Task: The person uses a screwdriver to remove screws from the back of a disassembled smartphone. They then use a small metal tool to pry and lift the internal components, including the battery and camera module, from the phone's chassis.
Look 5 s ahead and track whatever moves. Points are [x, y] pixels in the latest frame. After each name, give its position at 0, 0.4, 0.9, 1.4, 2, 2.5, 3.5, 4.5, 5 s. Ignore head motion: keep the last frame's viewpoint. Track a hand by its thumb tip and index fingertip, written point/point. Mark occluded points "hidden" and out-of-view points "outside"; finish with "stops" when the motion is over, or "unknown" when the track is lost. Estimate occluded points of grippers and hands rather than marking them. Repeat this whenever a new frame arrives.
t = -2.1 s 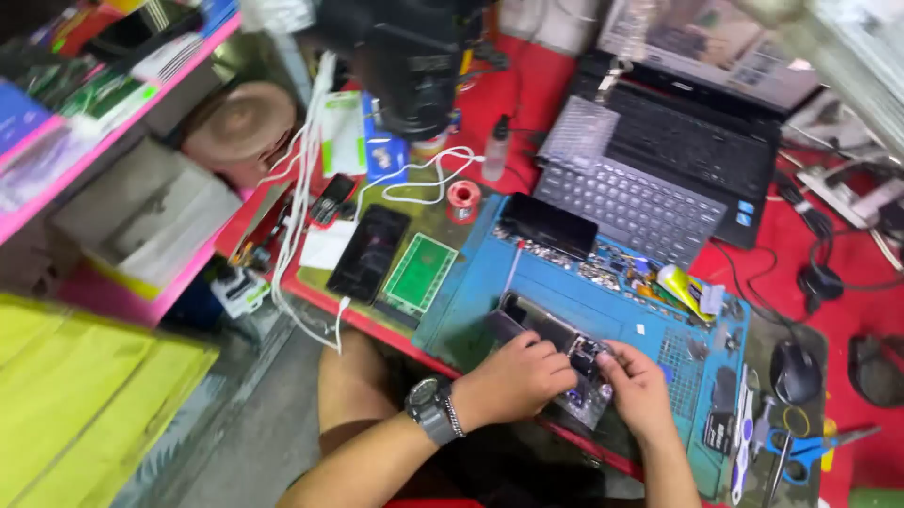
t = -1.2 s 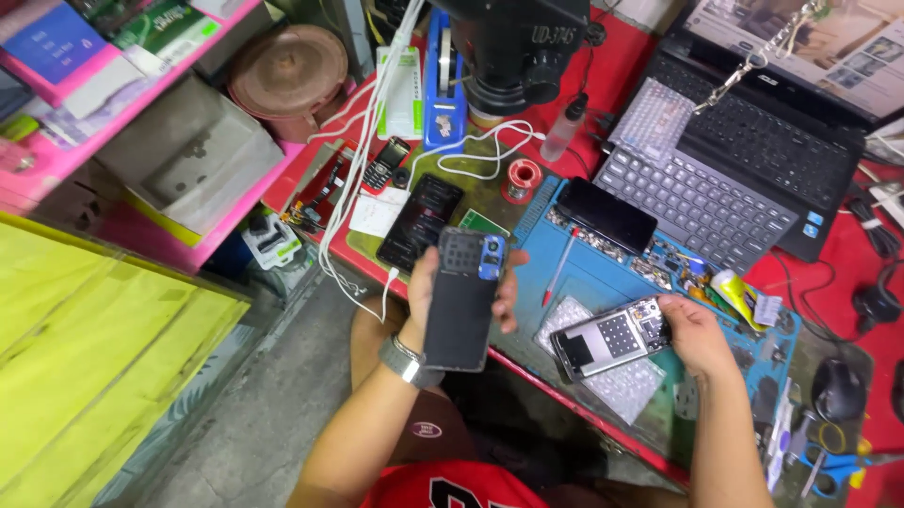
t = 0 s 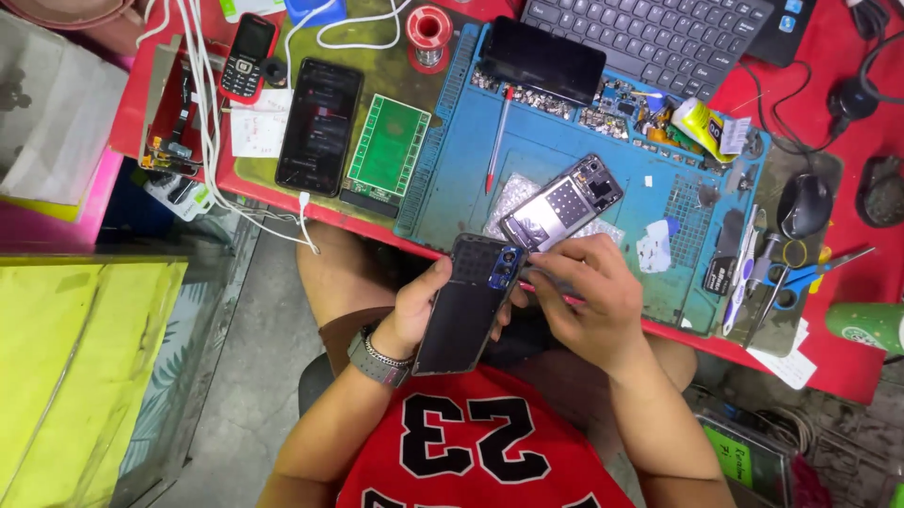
dark phone back cover with blue camera bump: [466, 305] [480, 314] [484, 325] [478, 320] [442, 263] [439, 160] [458, 195] stops
opened smartphone chassis: [561, 206] [561, 206] [561, 206] [561, 206] [561, 206] [561, 206] [503, 224] [572, 245] [564, 224]
bubble wrap pouch: [551, 223] [551, 223] [551, 223] [551, 223] [551, 223] [551, 223] [590, 190] [582, 159] [582, 159]
red-capped ballpoint pen: [497, 141] [497, 141] [497, 141] [497, 141] [497, 141] [497, 141] [497, 141] [497, 141] [507, 123]
left hand: [447, 251]/[515, 277] [482, 281]/[517, 286] [487, 277]/[522, 288] [472, 258]/[538, 277] [414, 194]/[479, 214] [444, 135]/[416, 108] [492, 212]/[471, 174] [532, 193]/[535, 181] [495, 139]/[491, 121]
right hand: [533, 269]/[533, 257] [524, 255]/[527, 268] [540, 275]/[544, 280] [581, 285]/[579, 298] [514, 316]/[528, 336] [541, 340]/[562, 363] [642, 187]/[646, 181] [584, 288]/[598, 233] [573, 261]/[594, 226]

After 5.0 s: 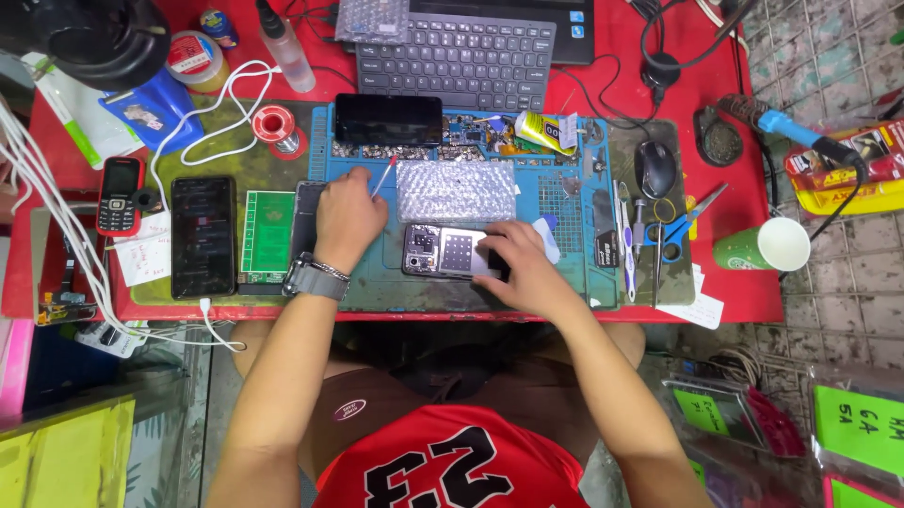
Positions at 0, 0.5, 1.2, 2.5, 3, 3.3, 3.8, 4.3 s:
red-capped ballpoint pen: [381, 181] [307, 176] [341, 178] [315, 212] stops
small metal precision screwdriver: [638, 226] [638, 226] [638, 226] [541, 202] [500, 206] [500, 207] stops
left hand: [374, 198]/[367, 183] [308, 200]/[302, 188] [334, 202]/[329, 193] [413, 269]/[405, 242] [228, 300]/[149, 276] [225, 293]/[160, 276] [234, 249]/[174, 210] [230, 235]/[168, 193]
right hand: [474, 282]/[479, 246] [535, 288]/[541, 262] [514, 295]/[520, 267] [521, 218]/[565, 172] [488, 217]/[531, 181] [491, 221]/[532, 184] [487, 222]/[524, 185] [485, 223]/[523, 186]

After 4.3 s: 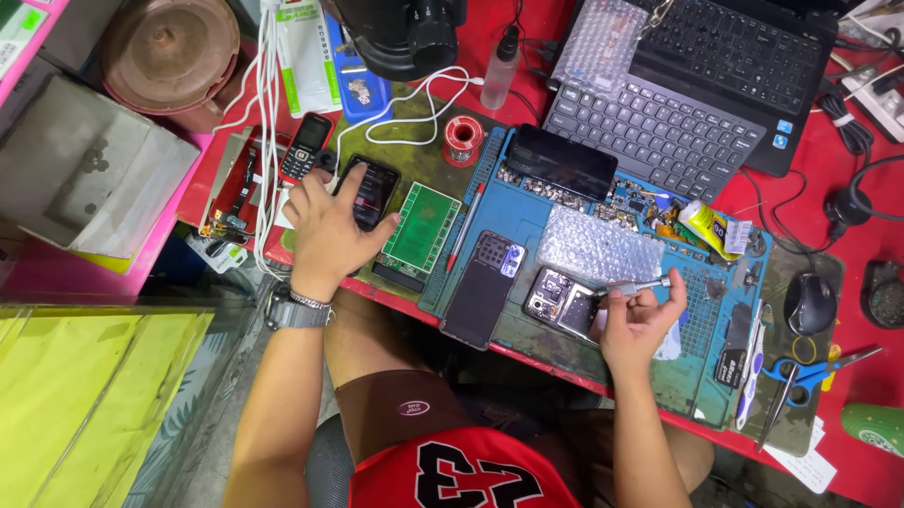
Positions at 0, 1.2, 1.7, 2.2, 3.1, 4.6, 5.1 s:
opened smartphone chassis: [572, 306] [569, 301] [662, 330] [662, 330] [576, 312] stops
small metal precision screwdriver: [636, 286] [605, 276] [600, 295] [552, 282] [598, 279] [596, 288] [599, 291]
left hand: [396, 224]/[362, 169] [570, 285]/[573, 266] [663, 209]/[670, 213] [755, 280]/[750, 281] [550, 328]/[557, 272] [457, 221]/[449, 227] [440, 278]/[428, 273]
right hand: [618, 294]/[675, 275] [595, 283]/[634, 260] [575, 284]/[596, 261] [560, 258]/[563, 244] [577, 276]/[600, 256] [579, 283]/[596, 271] [581, 291]/[594, 275]

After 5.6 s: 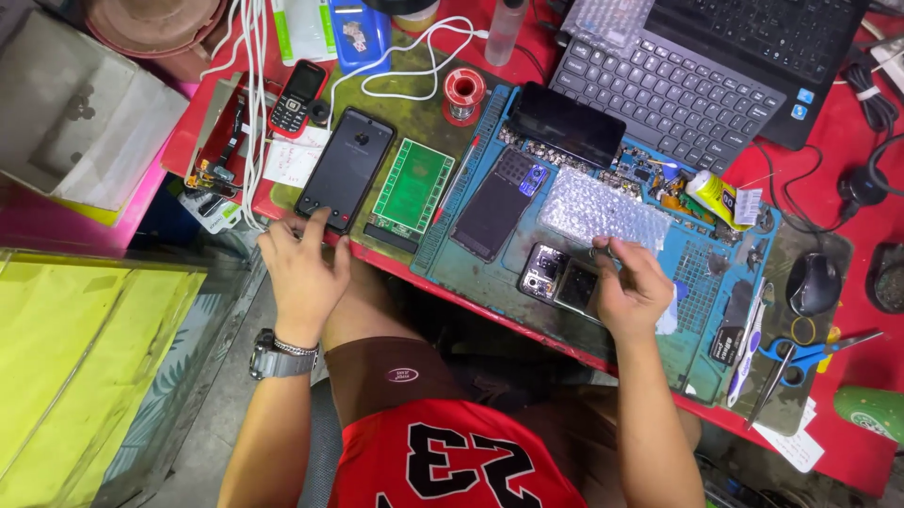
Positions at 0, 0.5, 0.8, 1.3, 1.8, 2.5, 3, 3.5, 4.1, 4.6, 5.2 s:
small metal precision screwdriver: [605, 255] [608, 256] [609, 248] [606, 251] [619, 248] [587, 253] [581, 249] [579, 248] [583, 242] [590, 241] [594, 243]
left hand: [343, 242]/[327, 214] [392, 254]/[383, 225] [536, 278]/[541, 253] [568, 267]/[568, 259] [519, 224]/[519, 225] [535, 288]/[541, 272] [541, 303]/[541, 285] [540, 305]/[547, 279] stops
right hand: [595, 256]/[608, 246] [593, 252]/[607, 246] [606, 250]/[613, 233] [594, 257]/[627, 233] [605, 259]/[647, 237] [575, 253]/[587, 238] [557, 240]/[573, 228] [567, 248]/[580, 228] [579, 246]/[596, 220] [573, 241]/[590, 226] [578, 238]/[591, 225]

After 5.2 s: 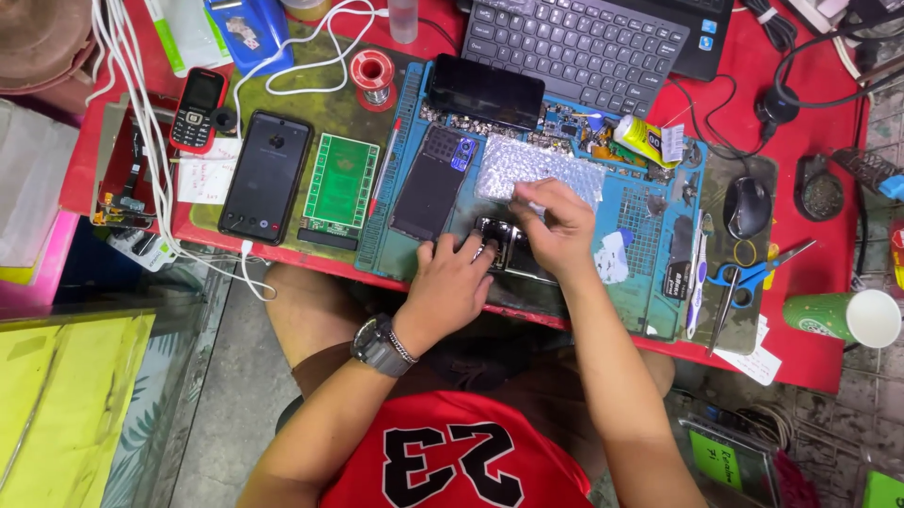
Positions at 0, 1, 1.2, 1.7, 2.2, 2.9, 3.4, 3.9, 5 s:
small metal precision screwdriver: [525, 207] [541, 194] [548, 194] [521, 196] [500, 209] [496, 206] [509, 208] [512, 214] [515, 202]
left hand: [488, 281]/[492, 248] [501, 221]/[493, 224] [481, 209]/[475, 211] [439, 216]/[450, 210] [469, 270]/[480, 254] [464, 278]/[474, 267] [464, 274]/[485, 248] [453, 187]/[450, 194] [472, 292]/[468, 289]
right hand: [510, 205]/[519, 190] [540, 204]/[564, 172] [542, 205]/[572, 173] [515, 207]/[535, 176] [488, 212]/[494, 187] [476, 215]/[487, 181] [501, 204]/[498, 185] [492, 211]/[500, 200] [501, 208]/[514, 181]

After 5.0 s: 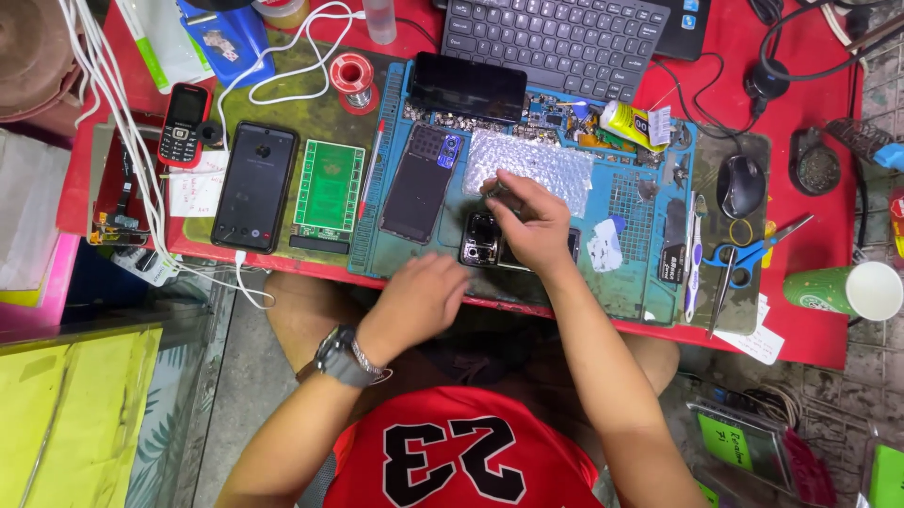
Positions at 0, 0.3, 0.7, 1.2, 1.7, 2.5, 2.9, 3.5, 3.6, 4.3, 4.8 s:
small metal precision screwdriver: [500, 195] [513, 192] [514, 195] [502, 209] [501, 211] [499, 210] [490, 228] [482, 229] [484, 226] [492, 217] [507, 222]
left hand: [463, 288]/[460, 285] [473, 227]/[473, 216] [473, 227]/[472, 224] [412, 208]/[417, 200] [409, 206]/[416, 196] [425, 191]/[425, 188] [420, 194]/[426, 191] [461, 274]/[467, 262] [462, 277]/[456, 273] [463, 276]/[467, 255] [272, 261]/[235, 242]
right hand: [487, 202]/[497, 174] [511, 203]/[532, 168] [510, 207]/[534, 174] [498, 220]/[513, 189] [497, 219]/[511, 190] [496, 221]/[509, 193] [485, 231]/[487, 214] [472, 229]/[470, 222] [469, 234]/[477, 220] [485, 217]/[481, 200] [498, 226]/[501, 205]

